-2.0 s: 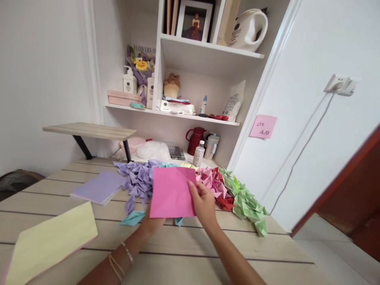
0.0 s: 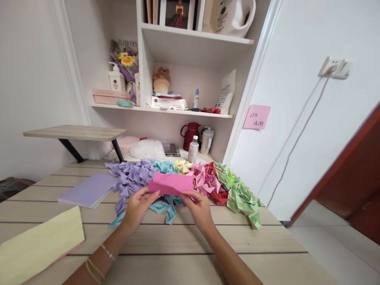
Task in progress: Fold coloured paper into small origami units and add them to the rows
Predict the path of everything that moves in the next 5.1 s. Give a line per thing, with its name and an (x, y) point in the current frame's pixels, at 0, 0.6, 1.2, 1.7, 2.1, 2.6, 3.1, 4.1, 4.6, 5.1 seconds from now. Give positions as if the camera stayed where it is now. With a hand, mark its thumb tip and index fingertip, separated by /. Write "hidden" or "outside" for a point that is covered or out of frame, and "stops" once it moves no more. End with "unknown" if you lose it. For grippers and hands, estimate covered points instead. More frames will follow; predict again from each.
magenta paper sheet: (171, 184) (162, 191) (165, 195) (171, 190) (172, 195) (170, 191) (170, 193) (172, 204) (170, 216) (173, 204)
left hand: (158, 194)/(157, 189) (161, 195)/(163, 191) (169, 205)/(167, 193) (167, 202)/(170, 198) (168, 205)/(167, 190) (168, 206)/(172, 202) (167, 201)/(163, 193) (166, 202)/(165, 201) (167, 202)/(168, 198) (167, 202)/(165, 200)
right hand: (182, 197)/(179, 194) (167, 222)/(168, 193) (177, 200)/(180, 196) (179, 199)/(178, 196) (178, 211)/(178, 190) (182, 199)/(185, 201) (179, 200)/(180, 192) (176, 202)/(176, 201) (176, 210)/(171, 204) (181, 197)/(179, 196)

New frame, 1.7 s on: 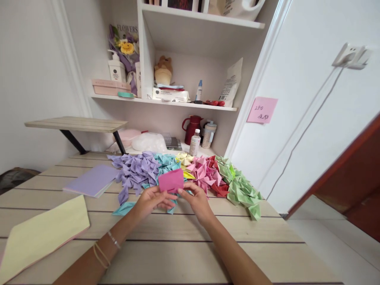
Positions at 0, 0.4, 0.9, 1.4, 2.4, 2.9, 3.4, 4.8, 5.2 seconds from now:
magenta paper sheet: (172, 181) (173, 186) (172, 182) (171, 184) (173, 195) (171, 206) (174, 195) (170, 193) (174, 192)
left hand: (168, 193)/(171, 189) (169, 196)/(168, 181) (169, 196)/(173, 193) (168, 192)/(164, 184) (167, 193)/(166, 192) (168, 193)/(169, 189) (168, 193)/(166, 191) (166, 195)/(172, 185) (168, 193)/(171, 190)
right hand: (180, 190)/(179, 187) (179, 201)/(179, 182) (183, 190)/(186, 192) (180, 191)/(181, 184) (177, 193)/(177, 192) (177, 200)/(172, 195) (182, 188)/(180, 188) (178, 194)/(173, 191) (179, 193)/(177, 187)

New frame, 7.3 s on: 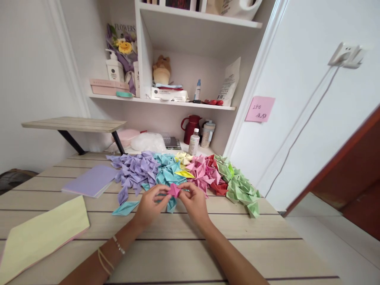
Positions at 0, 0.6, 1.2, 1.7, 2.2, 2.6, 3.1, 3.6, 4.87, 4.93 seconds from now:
magenta paper sheet: (174, 191) (171, 197) (169, 200) (169, 198) (168, 199) (164, 201) (168, 193) (165, 189) hidden hidden
pale yellow paper sheet: (47, 233) (47, 233) (47, 233) (47, 233) (47, 233) (47, 233) (47, 233) (47, 233) (19, 245) (20, 244)
left hand: (171, 196)/(171, 191) (169, 194)/(170, 196) (167, 194)/(171, 199) (167, 192)/(169, 195) (168, 194)/(170, 197) (166, 189)/(166, 190) (173, 196)/(170, 188) (167, 189)/(164, 185) (155, 202)/(165, 186) (153, 202)/(164, 185)
right hand: (179, 193)/(177, 189) (175, 194)/(172, 194) (174, 196)/(172, 197) (176, 195)/(174, 196) (175, 195)/(172, 197) (170, 199)/(167, 202) (175, 193)/(173, 193) (173, 193)/(172, 189) (69, 238)/(65, 236) (65, 240)/(62, 244)

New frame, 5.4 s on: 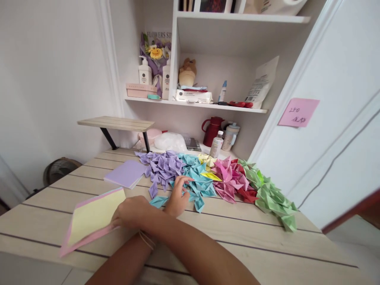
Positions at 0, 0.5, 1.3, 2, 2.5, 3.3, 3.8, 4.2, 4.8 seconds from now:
pale yellow paper sheet: (96, 215) (199, 189) (210, 178) (207, 182) (204, 184) (210, 185) (213, 184) (211, 184) (214, 192)
left hand: (184, 195)/(194, 182) (191, 187)/(187, 171) (196, 184)/(191, 180) (201, 192)/(195, 180) (203, 196)/(198, 189) (200, 190)/(201, 188) (202, 193)/(197, 180) (201, 190)/(194, 176) (200, 190)/(199, 187)
right hand: (112, 227)/(118, 225) (218, 182)/(213, 182) (223, 184)/(219, 177) (212, 198)/(207, 185) (214, 191)/(212, 186) (213, 194)/(213, 181) (215, 196)/(212, 193) (215, 190)/(209, 187) (218, 190)/(210, 192)

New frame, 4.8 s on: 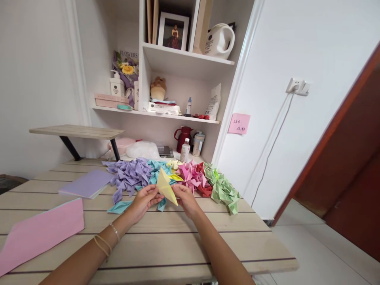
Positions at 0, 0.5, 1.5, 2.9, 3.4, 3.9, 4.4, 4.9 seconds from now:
pale yellow paper sheet: (166, 187) (166, 189) (168, 203) (166, 194) (162, 193) (162, 194) (161, 187) (162, 190)
right hand: (173, 187)/(169, 191) (172, 188)/(169, 189) (172, 196)/(168, 194) (174, 187)/(174, 190) (168, 195)/(170, 190) stops

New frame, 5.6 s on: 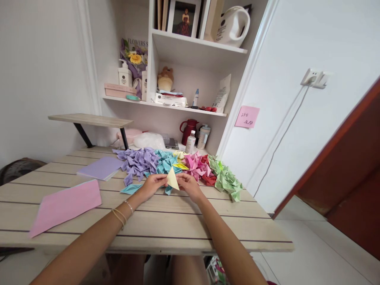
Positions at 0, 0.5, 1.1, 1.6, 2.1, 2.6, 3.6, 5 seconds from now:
right hand: (176, 180)/(174, 178) (176, 181)/(174, 180) (177, 180)/(175, 177) (177, 182)/(177, 180) (172, 186)/(173, 178) (175, 181)/(171, 177) (176, 179)/(176, 177) (175, 182)/(175, 181)

